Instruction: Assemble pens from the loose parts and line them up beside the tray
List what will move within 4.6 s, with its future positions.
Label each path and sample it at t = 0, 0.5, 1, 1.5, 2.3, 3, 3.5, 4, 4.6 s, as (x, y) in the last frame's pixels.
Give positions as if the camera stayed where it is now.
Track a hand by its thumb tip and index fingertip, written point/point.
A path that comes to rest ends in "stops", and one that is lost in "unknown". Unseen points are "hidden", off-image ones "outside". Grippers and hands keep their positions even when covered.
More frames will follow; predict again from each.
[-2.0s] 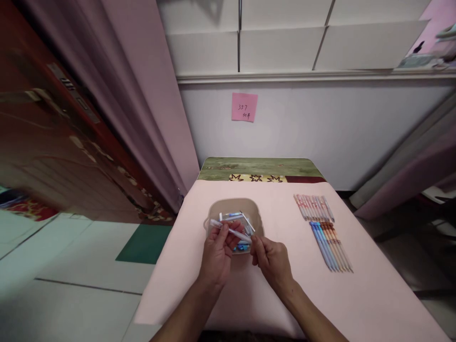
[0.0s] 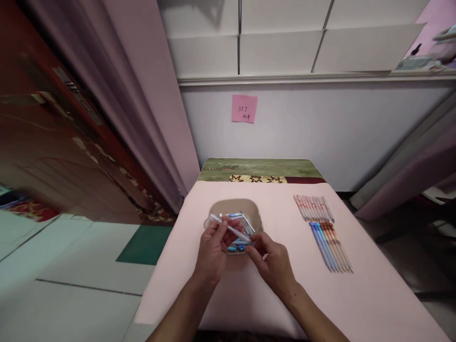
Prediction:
pale lavender pen: (232, 229) (234, 230) (235, 231) (234, 230) (266, 233) (277, 259) (272, 271) (263, 264) (267, 277)
left hand: (230, 222)/(229, 220) (232, 224)/(232, 222) (234, 225)/(235, 224) (233, 225)/(241, 225) (258, 257)/(264, 270) (270, 303)/(274, 305) (271, 332)/(270, 297) (263, 309)/(263, 324) (262, 298)/(271, 295)
right hand: (248, 247)/(249, 246) (254, 239)/(249, 254) (248, 238)/(246, 256) (248, 243)/(246, 254) (268, 225)/(261, 234) (279, 274)/(261, 294) (266, 308)/(239, 292) (286, 255)/(262, 245) (274, 255)/(260, 254)

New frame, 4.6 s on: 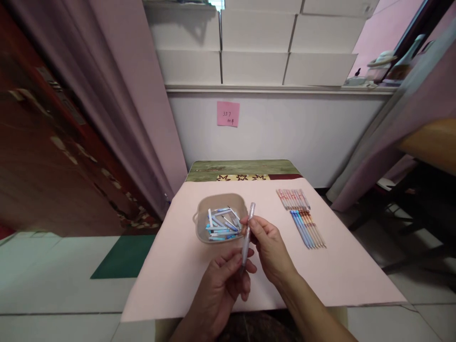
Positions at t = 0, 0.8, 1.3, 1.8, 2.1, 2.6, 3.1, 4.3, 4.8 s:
pale lavender pen: (247, 238) (233, 227) (230, 226) (225, 210) (225, 200) (241, 197) (312, 194) (301, 188) (301, 188)
left hand: (243, 252)/(252, 253) (239, 236)/(242, 232) (225, 217)/(227, 212) (223, 205)/(223, 206) (221, 197)/(221, 198) (200, 194)/(211, 198) (177, 221)/(176, 222) (188, 209)/(186, 209) (230, 213)/(232, 215)
right hand: (252, 219)/(242, 224) (254, 222)/(245, 231) (238, 243)/(239, 253) (231, 228)/(225, 241) (229, 222)/(231, 216) (247, 209)/(248, 213) (316, 198)/(319, 201) (285, 194)/(284, 193) (249, 207)/(247, 209)

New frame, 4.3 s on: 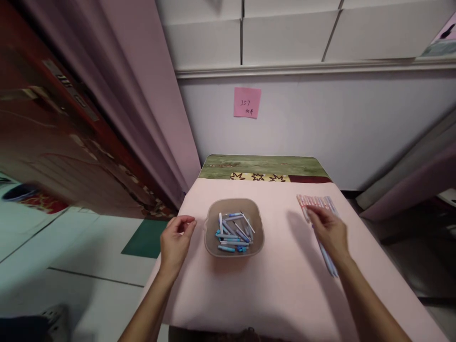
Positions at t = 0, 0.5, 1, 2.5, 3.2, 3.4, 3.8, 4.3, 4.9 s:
left hand: (196, 223)/(194, 221) (243, 224)/(245, 226) (239, 221)/(241, 222) (227, 221)/(231, 221) (231, 237)/(235, 236) unknown
right hand: (311, 212)/(309, 208) (266, 227)/(262, 226) (272, 227)/(269, 226) (267, 224)/(265, 223) (268, 225)/(265, 224) (267, 225)/(264, 224) (269, 223)/(267, 223) (241, 226)/(241, 224) (239, 235)/(240, 227)

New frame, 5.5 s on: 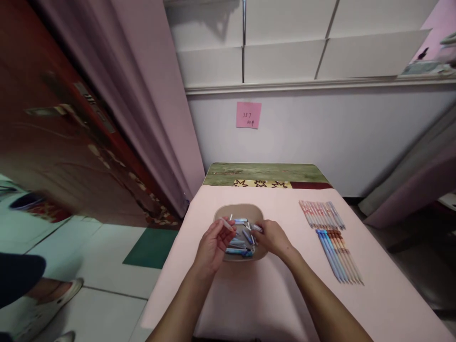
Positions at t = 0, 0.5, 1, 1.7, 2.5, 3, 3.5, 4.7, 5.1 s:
pale pink upper pen barrel: (257, 228) (275, 231) hidden hidden (269, 211) (272, 212) (264, 219) (258, 221) (259, 221)
pale pink lower pen barrel: (228, 225) (234, 225) (234, 225) (241, 235) (250, 251) (254, 253) stops
thin white pen refill: (252, 234) (261, 233) (262, 224) (255, 232) (252, 230) (259, 233) hidden hidden hidden
left hand: (223, 222)/(226, 219) (236, 224)/(236, 216) (245, 234)/(244, 227) (250, 239)/(249, 232) (253, 243)/(254, 240) (258, 246)/(258, 245) (259, 247)/(260, 245) stops
right hand: (253, 231)/(255, 235) (261, 229)/(260, 231) (274, 229)/(262, 223) (273, 232)/(257, 225) (273, 212)/(264, 213) (271, 210)/(269, 208) (263, 219)/(259, 220) (254, 239)/(246, 228) (258, 234)/(250, 228)

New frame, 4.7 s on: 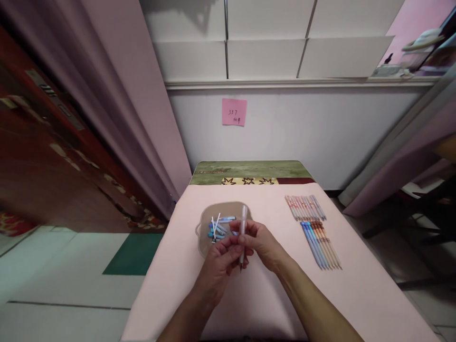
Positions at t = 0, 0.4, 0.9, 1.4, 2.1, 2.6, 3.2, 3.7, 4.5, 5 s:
pale pink upper pen barrel: (244, 219) (244, 219) (241, 220) (242, 224) (242, 226) (291, 196) (282, 199) (284, 199) (283, 203) (283, 203)
pale pink lower pen barrel: (242, 254) (242, 253) (244, 254) (245, 258) (244, 257) (296, 210) hidden hidden (288, 215) (288, 215)
beige plastic tray of pen parts: (227, 230) (227, 230) (227, 230) (227, 230) (227, 230) (227, 230) (227, 230) (227, 230) (226, 234) (223, 247)
left hand: (243, 244)/(247, 242) (244, 244)/(248, 241) (246, 245)/(248, 242) (248, 247)/(247, 245) (248, 248)/(246, 246) (245, 276)/(243, 266) (231, 283)/(232, 278) (229, 284)/(232, 279) (211, 259)/(215, 257) (192, 259)/(195, 256)
right hand: (239, 237)/(232, 226) (243, 232)/(235, 226) (244, 230)/(242, 236) (244, 233)/(242, 238) (244, 239)/(244, 241) (290, 200)/(290, 203) (288, 205)/(288, 205) (289, 201)/(290, 203) (232, 264)/(230, 266) (218, 243)/(206, 241)

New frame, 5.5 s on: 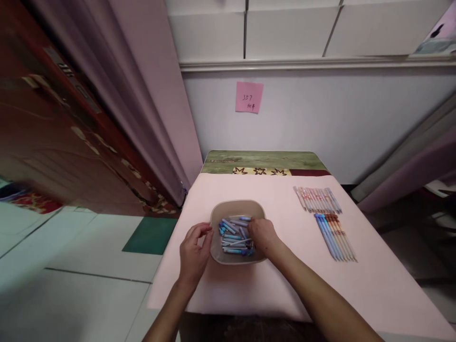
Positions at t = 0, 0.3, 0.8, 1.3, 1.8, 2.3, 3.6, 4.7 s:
light blue pen barrel: hidden hidden hidden (238, 219) (235, 224) (217, 226) (201, 227) (206, 228)
left hand: (211, 232)/(212, 229) (218, 226)/(218, 224) (213, 225)/(213, 224) (215, 218)/(216, 215) (236, 224)/(239, 223) (220, 227)/(215, 224) (204, 223)/(204, 224) (207, 227)/(206, 226)
right hand: (250, 231)/(250, 232) (244, 239)/(242, 239) (240, 229)/(238, 232) (239, 225)/(239, 226) (242, 231)/(239, 230) (265, 220)/(263, 222) (233, 224)/(231, 225) (236, 225)/(233, 227)

